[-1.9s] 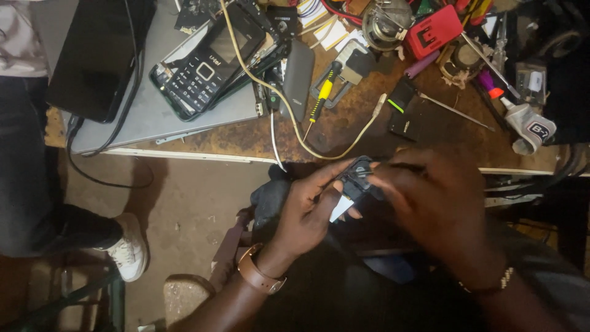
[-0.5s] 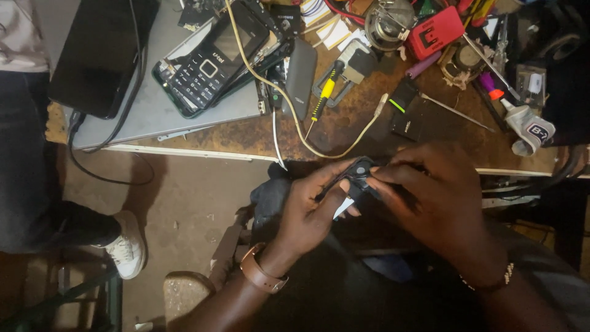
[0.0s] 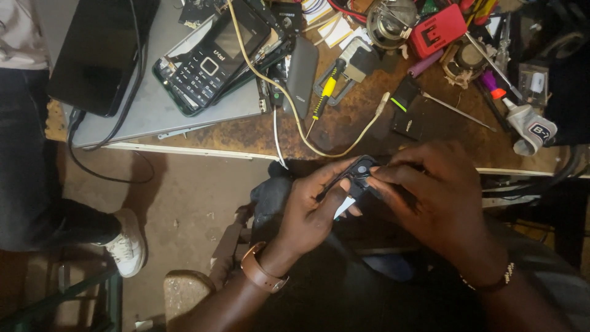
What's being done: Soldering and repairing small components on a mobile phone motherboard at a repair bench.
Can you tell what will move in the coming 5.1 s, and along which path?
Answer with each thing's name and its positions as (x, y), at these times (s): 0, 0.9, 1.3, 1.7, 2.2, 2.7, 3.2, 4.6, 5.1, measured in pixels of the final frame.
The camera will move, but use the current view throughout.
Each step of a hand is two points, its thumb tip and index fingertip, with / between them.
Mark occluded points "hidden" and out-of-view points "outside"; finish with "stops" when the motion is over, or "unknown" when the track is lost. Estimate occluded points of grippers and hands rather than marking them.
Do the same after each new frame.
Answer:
black tweezers: (408, 168) (407, 166) (407, 168) (407, 168) (406, 167) (403, 168) (403, 170) (394, 177) (397, 168)
right hand: (371, 180)/(376, 173) (376, 176)/(378, 169) (379, 174)/(373, 175) (376, 179)/(374, 178) (377, 177)/(375, 176) (379, 177)/(373, 179) (386, 174)/(372, 177) (382, 181)/(372, 179) (365, 190)/(378, 147)

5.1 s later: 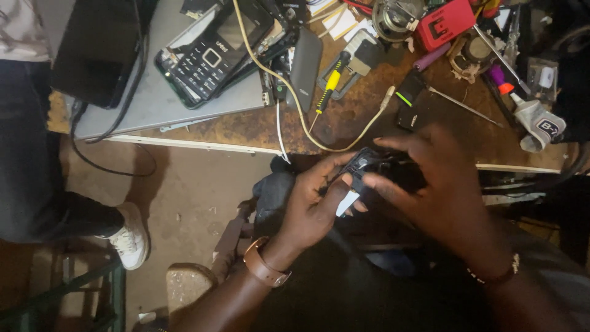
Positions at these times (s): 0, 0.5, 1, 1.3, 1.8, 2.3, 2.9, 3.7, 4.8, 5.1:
small rectangular metal plate: (371, 53) (371, 53) (371, 53) (371, 53) (371, 53) (371, 53) (392, 98) (431, 175) (369, 177) (367, 178)
black tweezers: (402, 162) (399, 165) (431, 165) (458, 138) (494, 134) (468, 104) (464, 110) stops
left hand: (349, 176)/(362, 157) (353, 181)/(361, 162) (350, 174)/(355, 139) (345, 170)/(347, 123) (344, 179)/(347, 127) (349, 184)/(346, 126) (336, 173)/(337, 119) (358, 184)/(361, 142) (339, 174)/(365, 139) (340, 176)/(364, 140)
right hand: (369, 186)/(382, 142) (374, 173)/(378, 166) (379, 169)/(394, 154) (421, 142)/(425, 119) (446, 143)/(455, 121) (449, 117)/(453, 82) (393, 50)/(380, 40) (440, 163)/(419, 136) (382, 169)/(370, 163) (382, 170)/(369, 165)

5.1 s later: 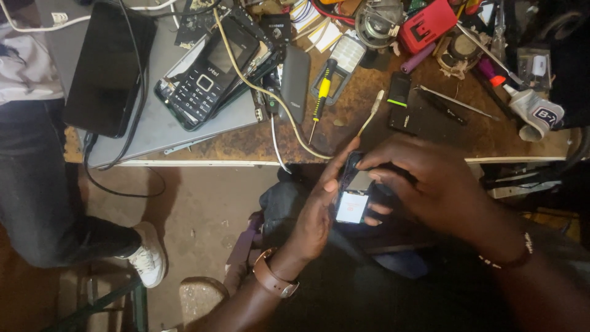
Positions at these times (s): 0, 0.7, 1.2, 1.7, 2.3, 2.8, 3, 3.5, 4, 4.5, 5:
small opened phone with blue circuit board: (353, 190) (354, 190) (353, 188) (354, 188) (352, 190) (348, 193) (342, 188) (343, 191) (345, 186) (335, 174) (337, 178)
small rectangular metal plate: (360, 181) (360, 176) (355, 176) (356, 176) (356, 179) (351, 185) (346, 174) (346, 180) (347, 172) (333, 158) (339, 158)
left hand: (331, 180)/(355, 144) (344, 183)/(356, 143) (346, 179)/(358, 147) (344, 178)/(357, 148) (350, 180)/(361, 150) (343, 177)/(352, 147) (337, 173)/(346, 143) (335, 172)/(352, 154) (336, 170)/(347, 139) (309, 162)/(324, 130) (310, 160)/(334, 129)
right hand: (374, 171)/(362, 168) (372, 170)/(360, 149) (374, 173)/(372, 161) (372, 187)/(377, 157) (362, 177)/(368, 181) (344, 169)/(346, 177) (355, 156)/(354, 170) (342, 163)/(358, 184) (350, 154)/(352, 148) (347, 214)/(341, 177) (356, 173)/(342, 162)

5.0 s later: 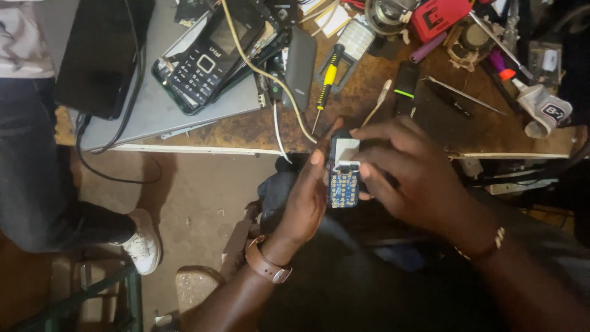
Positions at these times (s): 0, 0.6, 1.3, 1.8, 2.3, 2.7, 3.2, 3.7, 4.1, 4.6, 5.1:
small opened phone with blue circuit board: (344, 171) (350, 173) (353, 173) (347, 180) (347, 180) (343, 176) (344, 175) (318, 153) (376, 187) (357, 194) (357, 191)
left hand: (317, 151)/(341, 121) (344, 163)/(351, 123) (346, 168)/(357, 129) (335, 164)/(353, 126) (336, 172)/(352, 128) (349, 173)/(336, 116) (336, 159)/(342, 115) (302, 152)/(292, 101) (321, 158)/(367, 148) (365, 179)/(370, 138) (363, 177)/(370, 139)
right hand: (364, 166)/(350, 154) (360, 155)/(362, 132) (365, 151)/(367, 139) (360, 160)/(362, 156) (359, 164)/(364, 146) (359, 166)/(357, 137) (357, 164)/(357, 143) (354, 173)/(348, 171) (398, 151)/(385, 159) (385, 192)/(392, 183) (376, 176)/(377, 171)

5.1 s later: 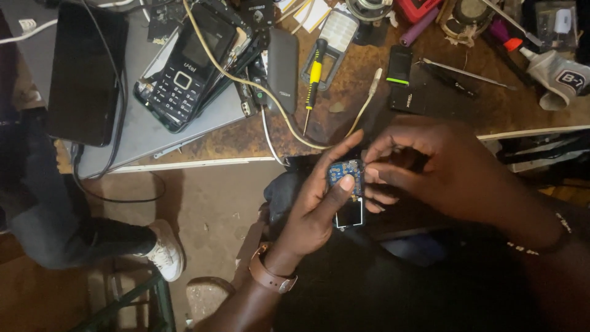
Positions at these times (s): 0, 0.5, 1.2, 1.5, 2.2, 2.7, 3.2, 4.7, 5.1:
small opened phone with blue circuit board: (348, 193) (343, 190) (343, 189) (342, 188) (338, 186) (340, 183) (338, 185) (338, 182) (339, 179)
left hand: (350, 179)/(359, 137) (346, 177)/(354, 130) (344, 176)/(352, 129) (340, 174)/(346, 130) (335, 173)/(339, 128) (340, 177)/(340, 131) (336, 173)/(330, 121) (334, 175)/(334, 128) (337, 177)/(337, 130)
right hand: (367, 176)/(368, 170) (369, 163)/(364, 158) (365, 165)/(361, 160) (358, 165)/(355, 160) (352, 157)/(358, 158) (356, 161)/(360, 162) (356, 157)/(354, 153) (356, 161)/(360, 157) (356, 163)/(359, 164)

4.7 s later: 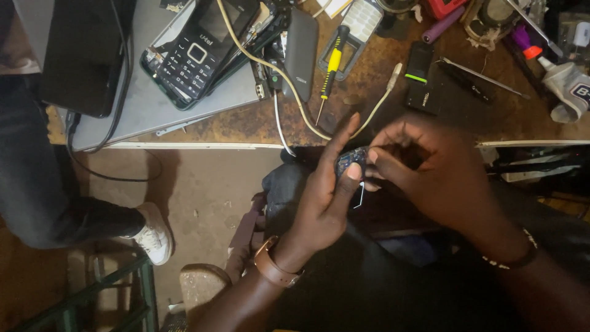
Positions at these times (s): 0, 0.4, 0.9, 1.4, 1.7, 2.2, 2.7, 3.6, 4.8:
left hand: (355, 167)/(355, 119) (358, 170)/(357, 121) (357, 169)/(356, 120) (354, 169)/(353, 120) (355, 168)/(351, 120) (363, 177)/(353, 125) (355, 169)/(343, 115) stops
right hand: (372, 155)/(375, 151) (370, 157)/(374, 159) (369, 158)/(373, 154) (368, 153)/(370, 153) (366, 150)/(372, 156) (372, 159)/(376, 157) (371, 157)/(364, 154) (371, 153)/(369, 154) (369, 154)/(362, 156)

